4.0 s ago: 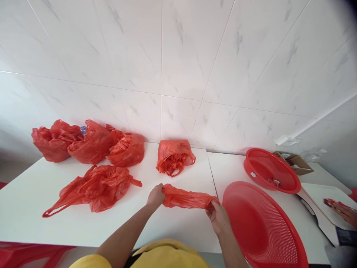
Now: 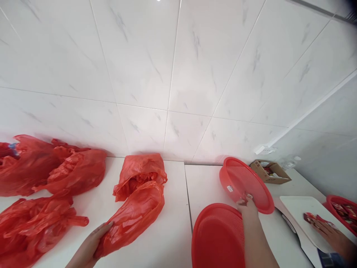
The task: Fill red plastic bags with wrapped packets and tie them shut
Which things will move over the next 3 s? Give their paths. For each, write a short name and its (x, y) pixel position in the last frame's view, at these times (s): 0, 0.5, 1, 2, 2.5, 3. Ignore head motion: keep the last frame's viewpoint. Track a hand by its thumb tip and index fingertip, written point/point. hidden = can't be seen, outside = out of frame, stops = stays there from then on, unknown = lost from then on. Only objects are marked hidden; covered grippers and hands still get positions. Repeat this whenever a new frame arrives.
red plastic bag: hidden hidden (96, 245) (92, 252) (115, 246) (123, 238)
red plastic colander: hidden (214, 173) (153, 220) (148, 237) (185, 251) outside
bunch of wrapped packets: hidden (217, 181) (169, 223) (169, 228) (196, 248) outside

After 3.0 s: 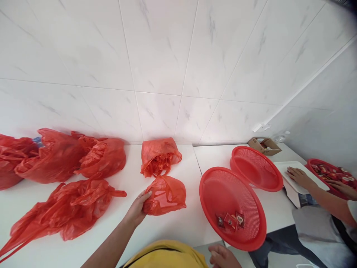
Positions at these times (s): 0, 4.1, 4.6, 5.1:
red plastic bag: (165, 196) (172, 201) stops
bunch of wrapped packets: (230, 220) (214, 204) hidden hidden
left hand: (154, 192)/(155, 190) (156, 206)/(154, 193) stops
right hand: (210, 249)/(210, 250) (222, 206)/(219, 201) unknown

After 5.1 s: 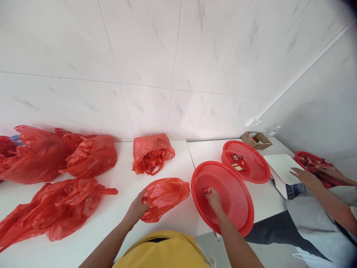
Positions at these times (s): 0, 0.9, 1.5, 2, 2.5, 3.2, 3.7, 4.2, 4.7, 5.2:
red plastic bag: (163, 197) (160, 197) (159, 197) (159, 197) (155, 199) (157, 200) (151, 200) (151, 202) (154, 200) (157, 204)
bunch of wrapped packets: hidden (154, 199) (154, 198) (155, 197) (152, 198) (151, 203) (145, 201) (147, 200) (148, 199) (157, 203)

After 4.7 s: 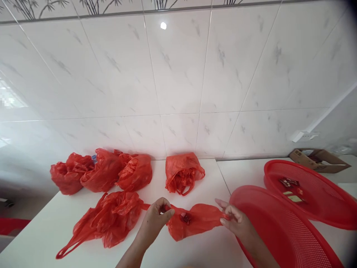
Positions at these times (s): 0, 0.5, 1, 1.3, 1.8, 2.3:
red plastic bag: (192, 220) (195, 226) (198, 232) (204, 236) (201, 230) (200, 233)
bunch of wrapped packets: (186, 218) (195, 225) hidden hidden hidden hidden
left hand: (173, 211)/(170, 212) (174, 209)/(178, 202) (191, 220)/(196, 215) (197, 224)/(202, 225) (190, 217)/(192, 219) (193, 220)/(194, 222)
right hand: (222, 217)/(230, 221) (218, 203)/(212, 209) (196, 210)/(197, 226) (201, 207)/(200, 225) (204, 209)/(193, 212) (203, 220)/(198, 215)

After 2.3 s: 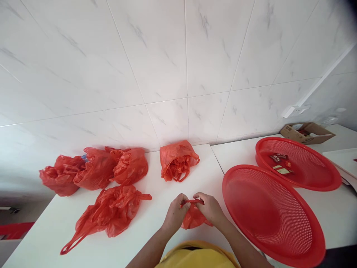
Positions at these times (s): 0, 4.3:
red plastic colander: (272, 214) (293, 202)
left hand: (187, 205)/(188, 206) (178, 202)/(174, 189)
right hand: (197, 203)/(192, 199) (301, 240)/(287, 230)

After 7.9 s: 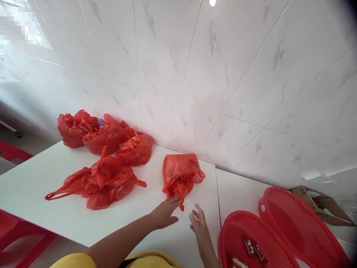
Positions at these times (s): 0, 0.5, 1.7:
red bag stuffed with plastic bags: (181, 173) (179, 182) (179, 178)
crumpled red plastic bag: (178, 192) (184, 221) (195, 215)
left hand: (176, 222)/(182, 203) (170, 211)/(174, 200) (162, 176)/(159, 164)
right hand: (191, 213)/(195, 205) (189, 227)/(188, 218) (207, 221)/(203, 220)

